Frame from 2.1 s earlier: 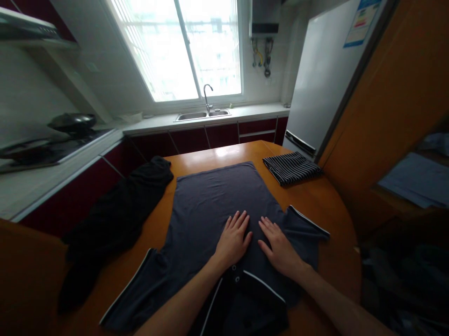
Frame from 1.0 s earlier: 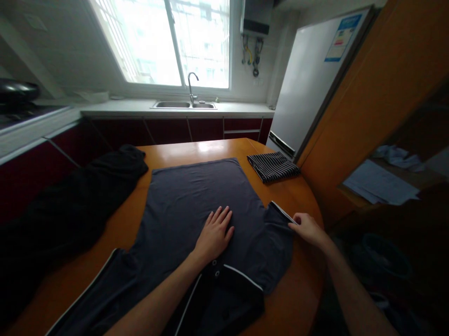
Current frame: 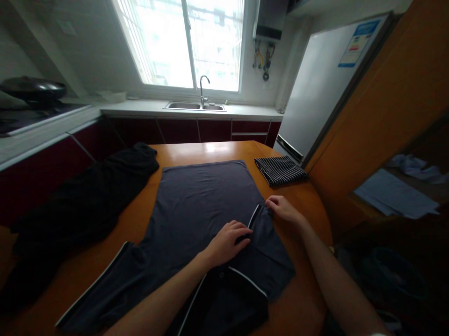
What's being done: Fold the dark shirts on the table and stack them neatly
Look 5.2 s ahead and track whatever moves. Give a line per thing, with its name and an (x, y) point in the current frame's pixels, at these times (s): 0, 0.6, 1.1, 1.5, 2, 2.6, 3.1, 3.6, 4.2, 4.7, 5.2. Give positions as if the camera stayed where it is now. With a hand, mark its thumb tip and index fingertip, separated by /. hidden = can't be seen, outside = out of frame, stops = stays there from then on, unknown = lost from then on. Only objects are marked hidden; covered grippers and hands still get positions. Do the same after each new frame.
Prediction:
navy polo shirt with white trim: (209, 227) (209, 227) (210, 228) (211, 229) (210, 228) (212, 224) (211, 225) (211, 227) (214, 228) (216, 234) (216, 234)
left hand: (250, 241)/(255, 234) (244, 231)/(250, 229) (275, 269)/(282, 260) (289, 272)/(286, 271) (277, 230)/(276, 221) (269, 220)/(270, 208) (263, 205)/(259, 204) (276, 232)/(273, 212) (287, 252)/(289, 233) (303, 308)/(312, 276) (258, 278)/(268, 266)
right hand: (266, 201)/(266, 206) (268, 208)/(264, 206) (267, 208)/(265, 206) (267, 207)/(265, 208) (266, 207)/(264, 209) (272, 198)/(268, 201) (266, 208)/(269, 211) (273, 200)/(268, 202) (272, 200)/(268, 202) (272, 198)/(268, 201) (247, 218)/(246, 203)

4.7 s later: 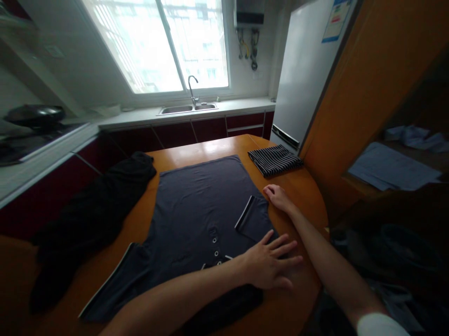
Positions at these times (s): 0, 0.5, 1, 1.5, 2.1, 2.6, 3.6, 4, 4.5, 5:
left hand: (295, 285)/(304, 256) (249, 263)/(259, 251) (135, 253)/(144, 241) (106, 285)/(97, 280) (111, 282)/(112, 284) (144, 240)/(147, 236) (144, 327)/(148, 308) (137, 319)/(137, 303) (146, 328)/(141, 294) outside/(142, 304)
right hand: (265, 188)/(263, 191) (241, 210)/(240, 196) (245, 206)/(244, 195) (243, 211)/(242, 201) (206, 229)/(203, 227) (172, 251)/(169, 237) (178, 253)/(170, 242) (180, 251)/(171, 240) (181, 249)/(170, 239) (208, 225)/(201, 224)

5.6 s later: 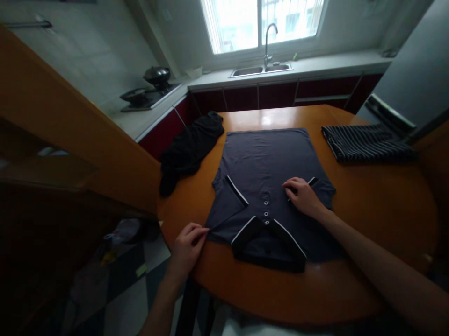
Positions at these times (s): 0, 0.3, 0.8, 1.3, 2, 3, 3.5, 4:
left hand: (205, 233)/(208, 233) (215, 242)/(218, 240) (213, 244)/(215, 249) (228, 247)/(230, 243) (226, 243)/(229, 244) (226, 242)/(229, 241) (226, 248)/(227, 252) (223, 255)/(224, 256)

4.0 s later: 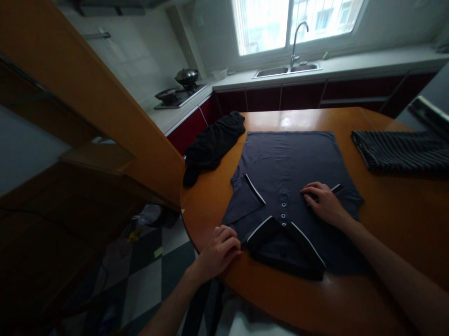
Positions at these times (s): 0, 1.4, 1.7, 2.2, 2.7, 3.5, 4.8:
left hand: (238, 248)/(239, 249) (229, 239)/(232, 237) (231, 240)/(234, 240) (236, 245)/(246, 231) (250, 271)/(256, 239) (236, 176)/(233, 179) (240, 176)/(243, 167)
right hand: (305, 195)/(301, 194) (309, 271)/(294, 259) (258, 282)/(242, 253) (260, 282)/(246, 248) (273, 252)/(268, 218) (295, 200)/(290, 192) (393, 172)/(372, 172)

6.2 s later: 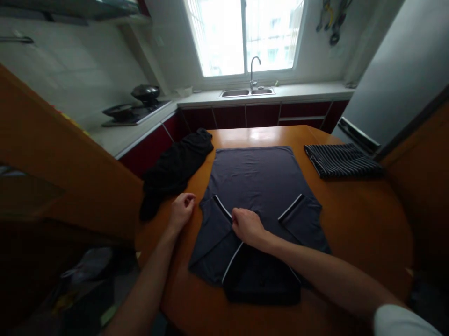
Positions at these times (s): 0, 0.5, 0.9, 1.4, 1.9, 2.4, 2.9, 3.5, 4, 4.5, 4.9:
left hand: (193, 199)/(194, 199) (218, 211)/(224, 200) (221, 215)/(224, 199) (228, 215)/(225, 199) (210, 199)/(208, 199) (210, 196)/(209, 192) (235, 228)/(236, 206) (230, 232)/(237, 220) (230, 232)/(232, 229) (230, 224)/(234, 220) (217, 220)/(210, 205)
right hand: (236, 222)/(232, 222) (235, 222)/(231, 223) (235, 221)/(233, 221) (285, 184)/(278, 182) (280, 216)/(277, 201) (280, 222)/(281, 219) (283, 224)/(284, 225) (285, 226)/(287, 229) stops

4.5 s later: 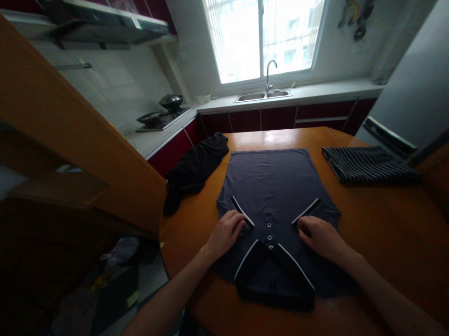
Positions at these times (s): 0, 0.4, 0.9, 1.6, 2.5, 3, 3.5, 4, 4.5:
left hand: (244, 222)/(248, 219) (232, 218)/(226, 204) (246, 215)/(244, 200) (245, 213)/(243, 199) (237, 205)/(237, 194) (226, 199)/(224, 200) (243, 211)/(241, 198) (240, 209)/(234, 195) (235, 203)/(229, 191)
right hand: (303, 229)/(303, 233) (302, 229)/(302, 233) (333, 200)/(326, 189) (310, 238)/(310, 240) (353, 274)/(350, 280) (318, 223)/(317, 227) (292, 214)/(293, 199) (302, 205)/(309, 193) (301, 206)/(308, 194)

